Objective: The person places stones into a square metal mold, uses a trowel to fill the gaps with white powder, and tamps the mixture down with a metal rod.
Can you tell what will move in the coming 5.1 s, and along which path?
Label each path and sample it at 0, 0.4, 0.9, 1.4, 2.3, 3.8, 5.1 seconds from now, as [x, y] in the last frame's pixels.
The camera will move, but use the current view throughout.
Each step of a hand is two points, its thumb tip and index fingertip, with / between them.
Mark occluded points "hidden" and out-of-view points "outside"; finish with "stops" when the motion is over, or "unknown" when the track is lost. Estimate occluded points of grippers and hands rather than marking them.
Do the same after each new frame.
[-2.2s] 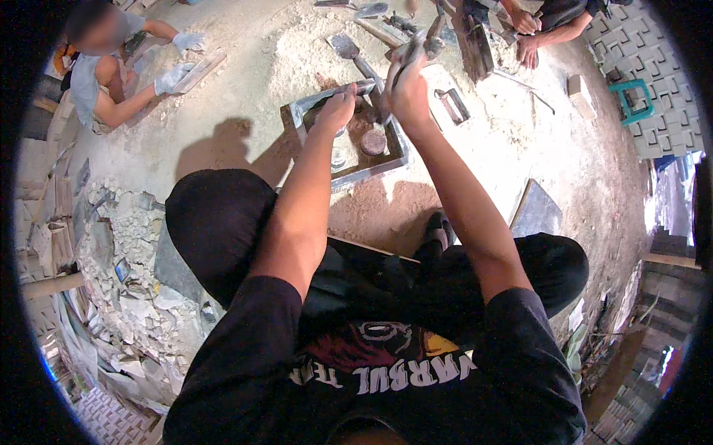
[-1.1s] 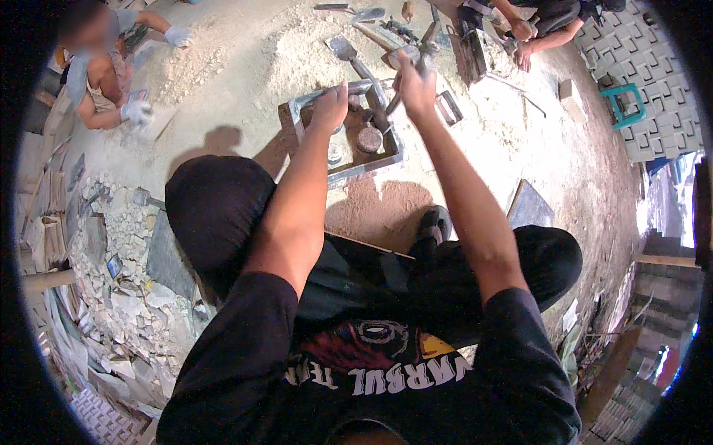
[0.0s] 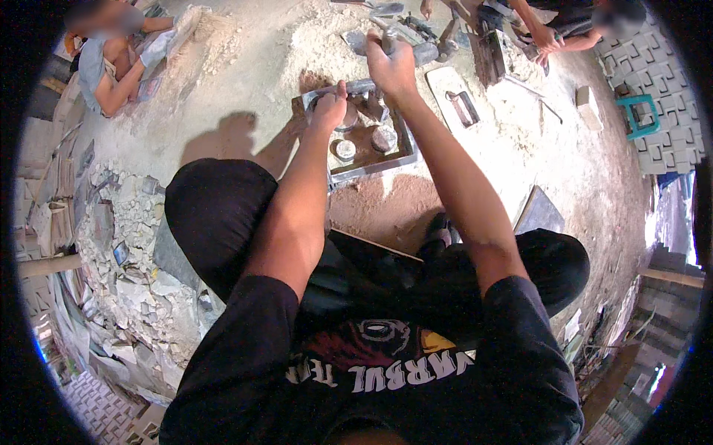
metal tamping rod with flat head: [382, 76] [377, 67] [370, 68] [379, 76] [376, 116] [387, 140] [330, 105]
left hand: [344, 83]/[340, 101] [355, 83]/[349, 95] [344, 83]/[339, 95] [336, 78]/[331, 91] [341, 80]/[338, 94] [348, 87]/[350, 99] [274, 96]/[297, 108]
right hand: [368, 46]/[369, 57] [361, 39]/[365, 46] [367, 32]/[368, 39] [370, 45]/[372, 61] [351, 91]/[354, 98] [384, 134]/[387, 146] [309, 77]/[317, 103]

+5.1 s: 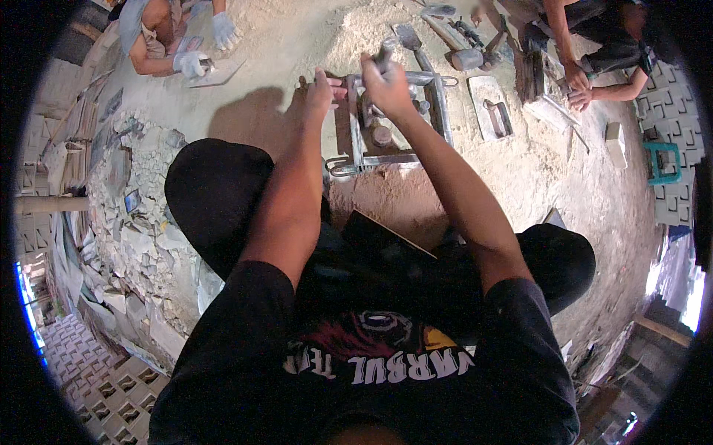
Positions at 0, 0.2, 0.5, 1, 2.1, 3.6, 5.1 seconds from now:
metal tamping rod with flat head: [377, 87] [394, 78] [390, 86] [410, 98] [433, 64] [463, 75] [452, 153]
left hand: [319, 70]/[339, 87] [341, 72]/[352, 92] [355, 75]/[348, 82] [368, 75]/[354, 85] [390, 84]/[379, 67] [390, 86]/[381, 74] [393, 81]/[386, 70]
right hand: [362, 56]/[364, 83] [383, 43]/[381, 65] [378, 58]/[378, 72] [392, 74]/[394, 90] [433, 15]/[430, 36] [473, 23]/[469, 48] [455, 101]/[461, 106]

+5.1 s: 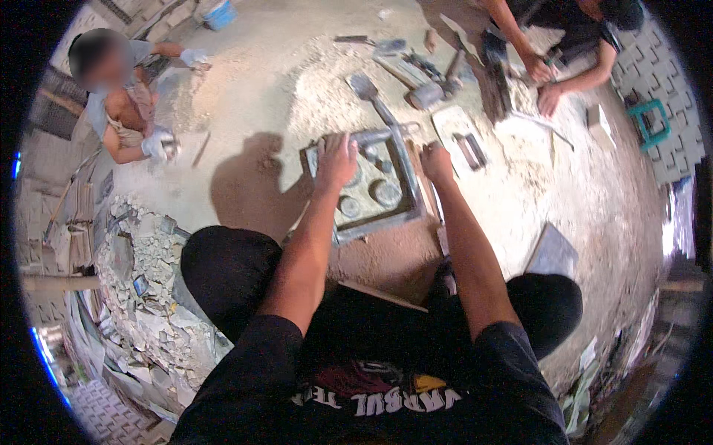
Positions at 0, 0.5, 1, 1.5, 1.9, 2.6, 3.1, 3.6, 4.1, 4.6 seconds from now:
metal tamping rod with flat head: [432, 195] [440, 207] stops
flat-bladed trowel with dark handle: [372, 98] [382, 96] [367, 97] [366, 100] [388, 102] [422, 180] [418, 172] [426, 111] [356, 111] [361, 103]
left hand: [353, 144]/[345, 133] [353, 133]/[345, 128] [350, 137]/[342, 134] [353, 136]/[344, 133] [351, 133]/[343, 130] [413, 145]/[396, 126] [411, 145]/[397, 121] [344, 128]/[334, 131] [323, 130]/[316, 128] [321, 126]/[316, 128]
right hand: [421, 147]/[428, 148] [389, 109]/[400, 109] [372, 118]/[380, 109] [373, 112]/[377, 115] [396, 112]/[401, 117] [424, 199]/[439, 191] [414, 187]/[430, 183] [431, 123]/[449, 126] [358, 121]/[373, 124] [362, 109]/[383, 116]

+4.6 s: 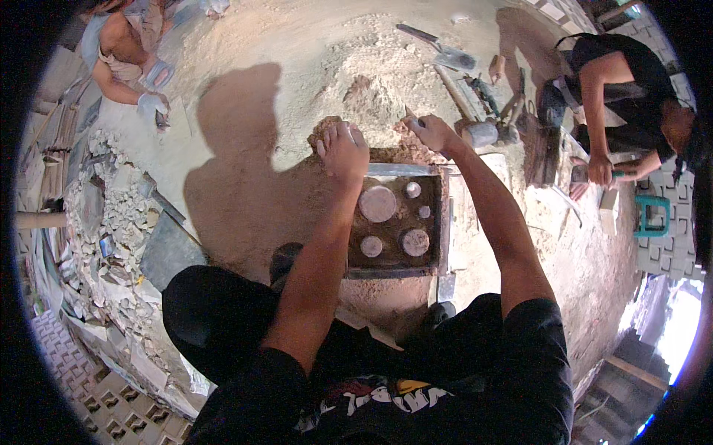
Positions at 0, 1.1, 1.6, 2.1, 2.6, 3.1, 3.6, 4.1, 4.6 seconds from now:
flat-bladed trowel with dark handle: [412, 120] [406, 230] [425, 231] [437, 203] [448, 186] [464, 201] [448, 186] [430, 135] [369, 108]
left hand: [353, 128]/[345, 125] [372, 181]/[367, 168] [387, 222]/[379, 200] [400, 175]/[393, 148] [427, 177]/[421, 145] [393, 190]/[394, 162] [345, 163]/[335, 159] [358, 143]/[344, 128] [356, 149]/[342, 134]
right hand: [404, 122]/[423, 135] [401, 238]/[408, 224] [424, 247]/[435, 236] [432, 217]/[446, 214] [447, 204]/[465, 204] [459, 222]/[474, 217] [448, 204]/[458, 206] [434, 141]/[454, 143] [366, 106]/[372, 105]

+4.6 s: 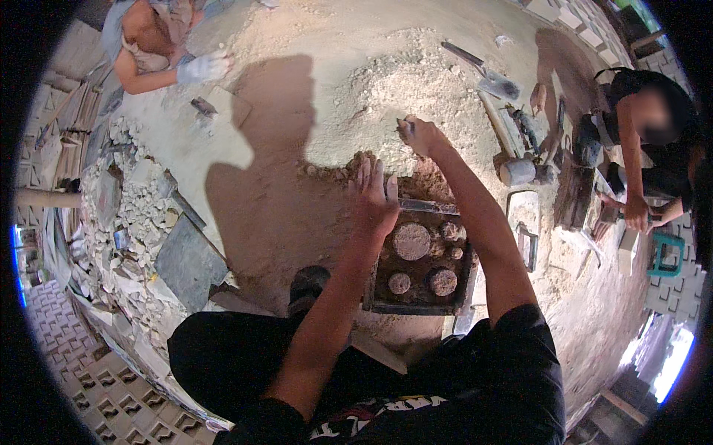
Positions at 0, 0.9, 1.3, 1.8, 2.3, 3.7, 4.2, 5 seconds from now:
flat-bladed trowel with dark handle: [405, 129] [442, 197] [438, 195] [438, 231] [494, 231] [513, 248] [495, 234] [515, 204]
left hand: [392, 178]/[378, 159] [364, 166]/[375, 159] [392, 192]/[385, 172] [410, 235]/[390, 205] [437, 221]/[416, 188] [462, 255]/[475, 225] [426, 235]/[430, 207] [487, 276]/[495, 248]
right hand: [403, 127]/[408, 126] [459, 200]/[468, 202] [445, 223]/[451, 211] [442, 258]/[455, 248] [495, 251]/[508, 247] [511, 266]/[523, 260] [495, 254]/[508, 247] [514, 221]/[520, 223]

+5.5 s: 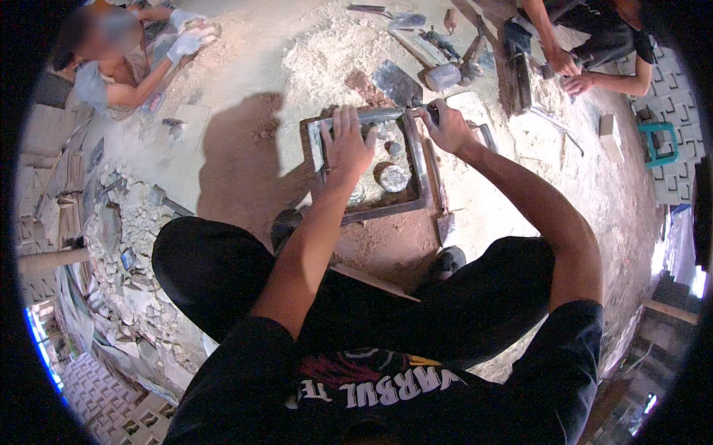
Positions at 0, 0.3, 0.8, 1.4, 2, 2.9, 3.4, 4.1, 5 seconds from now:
metal tamping rod with flat head: [439, 187] [439, 187] [439, 187] [438, 184] [462, 150] [319, 166] [306, 130] [315, 120] [340, 178]
flat-bladed trowel with dark handle: [414, 98] [382, 94] [355, 85] stops
left hand: [374, 130]/[349, 107] [346, 124]/[328, 109] [351, 126]/[336, 116] [391, 158]/[382, 129] [356, 146]/[343, 124] [297, 138]/[318, 132] [298, 143]/[306, 146] [299, 142]/[312, 142] [297, 143]/[317, 140]
right hand: [421, 111]/[433, 111] [388, 108]/[401, 104] [394, 72]/[397, 67] [430, 165]/[441, 167] [466, 59]/[450, 100] [346, 112]/[341, 144] [321, 90]/[325, 118] [327, 81]/[325, 108] [340, 147]/[340, 163]

